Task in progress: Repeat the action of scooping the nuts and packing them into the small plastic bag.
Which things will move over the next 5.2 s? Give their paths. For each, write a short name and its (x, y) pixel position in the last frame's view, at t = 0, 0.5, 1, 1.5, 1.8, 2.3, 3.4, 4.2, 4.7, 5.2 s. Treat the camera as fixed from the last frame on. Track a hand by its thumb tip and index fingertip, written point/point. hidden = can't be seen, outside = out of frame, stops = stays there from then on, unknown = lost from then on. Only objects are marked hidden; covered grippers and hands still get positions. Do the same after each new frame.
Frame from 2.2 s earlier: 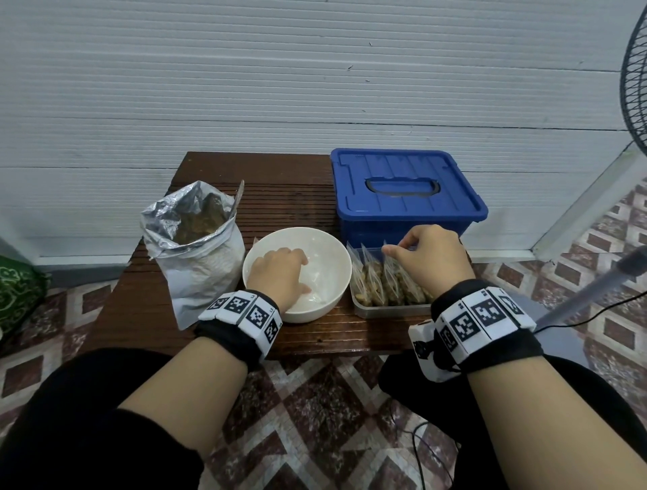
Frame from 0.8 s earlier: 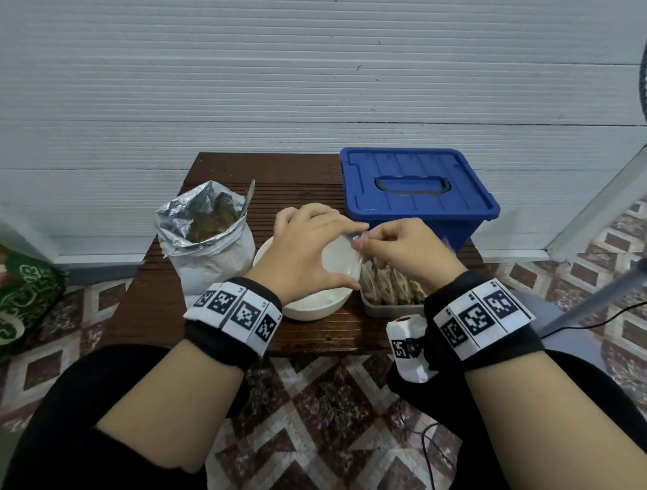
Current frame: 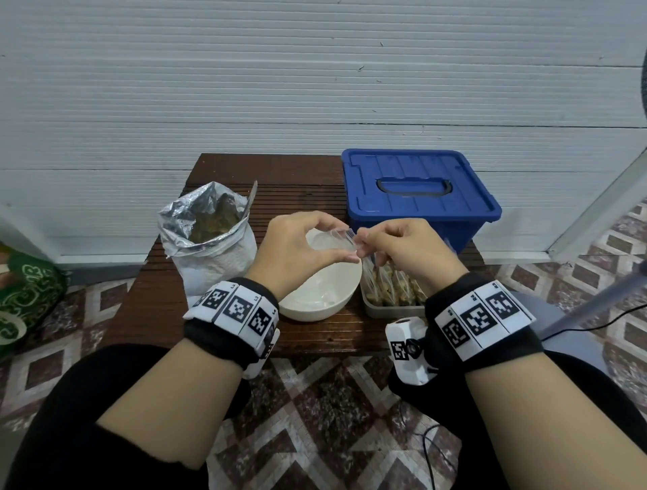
metal spoon: (249, 206) (241, 205) (233, 203) (217, 200) (242, 196) (239, 173) (220, 167) (244, 198) (252, 159) (209, 154)
small clear zip bag: (337, 242) (239, 169) (158, 204) (156, 202) (137, 194) (174, 206) (164, 188) (153, 188) (169, 201) (178, 196)
left hand: (360, 260)/(348, 233) (275, 175)/(251, 146) (197, 205)/(188, 191) (202, 207)/(187, 196) (179, 205)/(166, 182) (208, 222)/(195, 196) (193, 188)/(183, 190) (184, 190)/(178, 193) (198, 213)/(187, 194) (216, 208)/(195, 190)
right hand: (361, 229)/(356, 243) (314, 199)/(312, 212) (240, 186)/(250, 211) (229, 188)/(225, 207) (280, 157)/(264, 176) (282, 122)/(265, 139) (251, 117)/(239, 133) (282, 156)/(263, 172) (299, 110)/(280, 127) (241, 98)/(226, 121)

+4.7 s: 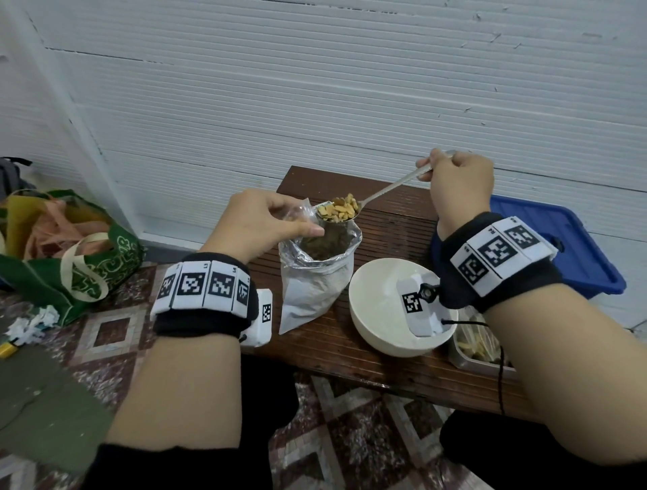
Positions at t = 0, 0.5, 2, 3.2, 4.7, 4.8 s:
metal spoon: (384, 191) (353, 182) (365, 224) (360, 189) (359, 229) (359, 231)
small clear zip bag: (300, 216) (309, 212) (293, 199) (309, 215) (348, 194) (376, 196)
left hand: (326, 232)/(313, 211) (342, 231)/(325, 210) (322, 205)/(309, 199) (346, 234)/(328, 208) (354, 198)/(348, 183) (371, 203)/(365, 186)
right hand: (437, 152)/(418, 166) (392, 135)/(371, 153) (410, 190)/(396, 210) (401, 151)/(380, 166) (365, 212)/(362, 228) (396, 199)/(377, 220)

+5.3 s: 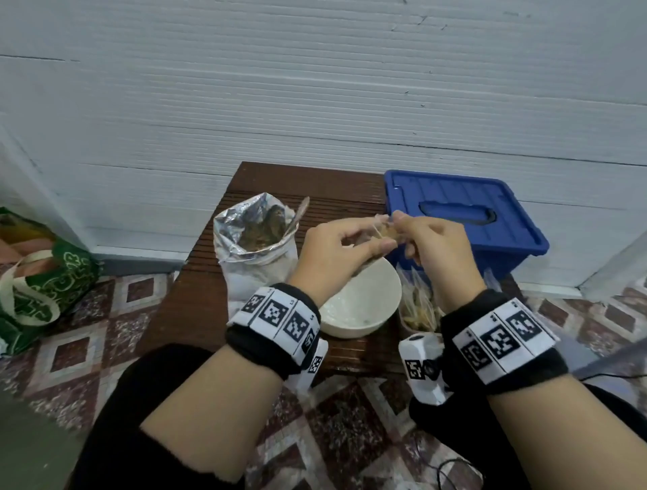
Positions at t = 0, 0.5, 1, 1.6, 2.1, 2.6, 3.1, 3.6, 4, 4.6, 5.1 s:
small clear zip bag: (380, 233) (391, 266) (395, 262) (492, 269) (473, 286) stops
small clear zip bag: hidden hidden hidden hidden hidden (348, 290) (377, 247) (384, 251) (385, 266) stops
left hand: (391, 243)/(388, 221) (394, 290)/(392, 244) (403, 290)/(397, 256) (386, 271)/(380, 256) (374, 267)/(368, 254) (365, 311)/(352, 270) (373, 245)/(362, 245) (361, 238)/(362, 240) (405, 304)/(393, 219) (411, 310)/(394, 254) (411, 304)/(400, 250)
right hand: (395, 216)/(388, 239) (399, 234)/(395, 249) (406, 243)/(407, 254) (504, 245)/(509, 270) (465, 260)/(475, 276) (430, 232)/(435, 240) (386, 264)/(400, 261) (405, 262)/(405, 267) (404, 264)/(413, 247) (395, 264)/(398, 250) (395, 266)/(397, 256)

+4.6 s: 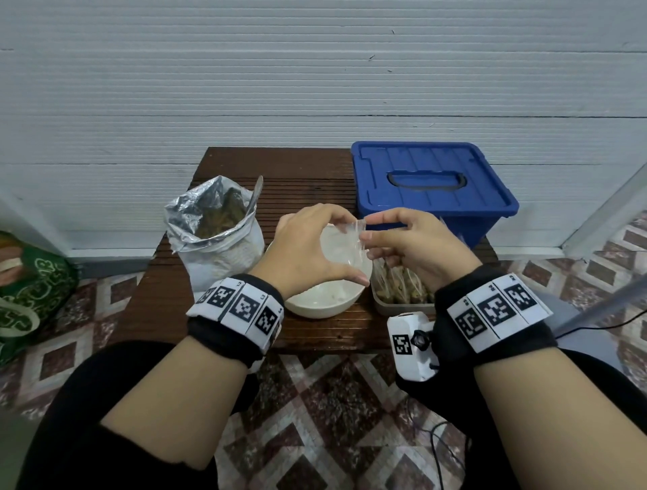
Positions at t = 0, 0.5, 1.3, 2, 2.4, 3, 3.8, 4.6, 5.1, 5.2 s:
metal spoon: (253, 200) (253, 200) (253, 200) (253, 197) (225, 197) (257, 195) (243, 161) (244, 154) (228, 197) (234, 194)
small clear zip bag: (346, 243) (347, 244) (335, 223) (153, 173) (163, 189) (135, 181) (189, 197) (152, 184) (165, 188) (166, 189)
left hand: (374, 285)/(357, 229) (373, 278)/(364, 224) (356, 240)/(342, 220) (170, 145)/(156, 145) (191, 180)/(182, 182) (171, 179)/(154, 168) (219, 213)/(201, 193) (175, 178)/(168, 184) (191, 187)/(188, 189) (191, 187)/(189, 189)
right hand: (358, 239)/(363, 224) (359, 241)/(361, 230) (374, 211)/(362, 224) (243, 184)/(259, 190) (226, 197)/(238, 209) (291, 159)/(275, 175) (277, 118)/(257, 131) (280, 104)/(262, 111) (229, 196)/(232, 209) (243, 188)/(238, 206)

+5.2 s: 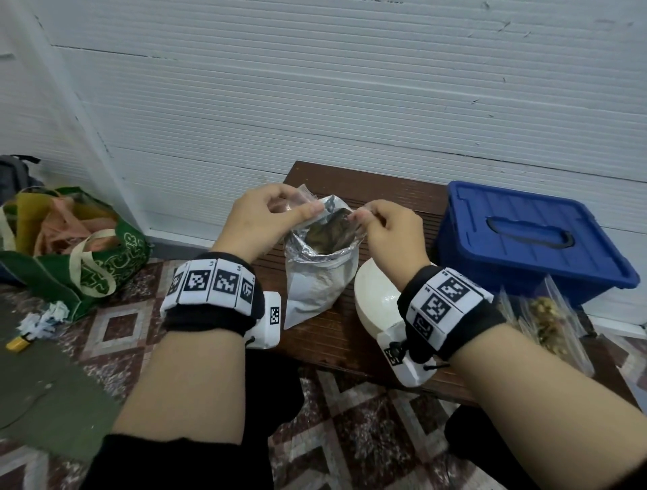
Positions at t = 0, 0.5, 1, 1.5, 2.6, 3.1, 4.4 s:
metal spoon: (350, 216) (382, 203) (367, 186) (374, 152) (361, 228) (391, 196) (367, 179)
small clear zip bag: (297, 202) (297, 203) (316, 212) (305, 199) (297, 200) (301, 203) (319, 208)
left hand: (324, 206)/(312, 205) (324, 212)/(307, 202) (343, 228)/(326, 207) (328, 201)/(311, 202) (325, 200)/(310, 204) (325, 209)/(310, 206) (346, 223)/(329, 196)
right hand: (360, 213)/(351, 227) (437, 176)/(420, 186) (410, 152)/(392, 165) (427, 116)/(408, 120) (388, 202)/(376, 220) (445, 167)/(427, 182) (414, 143)/(397, 160)

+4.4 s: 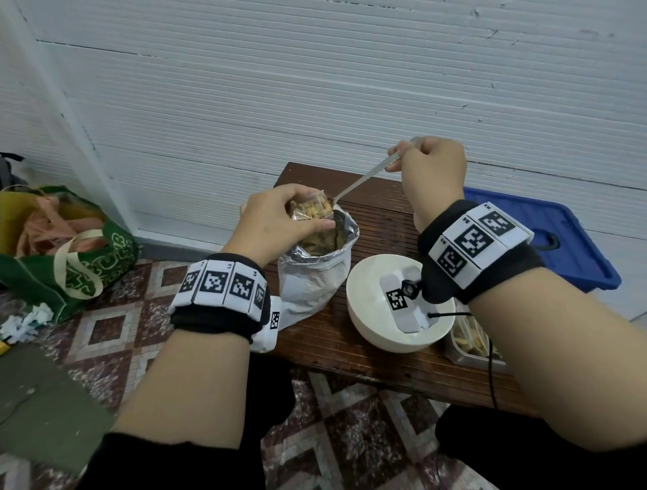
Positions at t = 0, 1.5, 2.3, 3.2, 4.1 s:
metal spoon: (360, 181) (359, 226) stops
small clear zip bag: (311, 209) (347, 188) (474, 279) (514, 285) (547, 320)
left hand: (339, 225)/(322, 198) (372, 190)/(366, 165) (480, 300)/(473, 249) (470, 296)/(459, 270) (450, 292)/(448, 281)
right hand: (406, 146)/(389, 162) (395, 195)/(383, 214) (489, 252)/(478, 271) (521, 262)/(526, 277) (555, 313)/(563, 328)

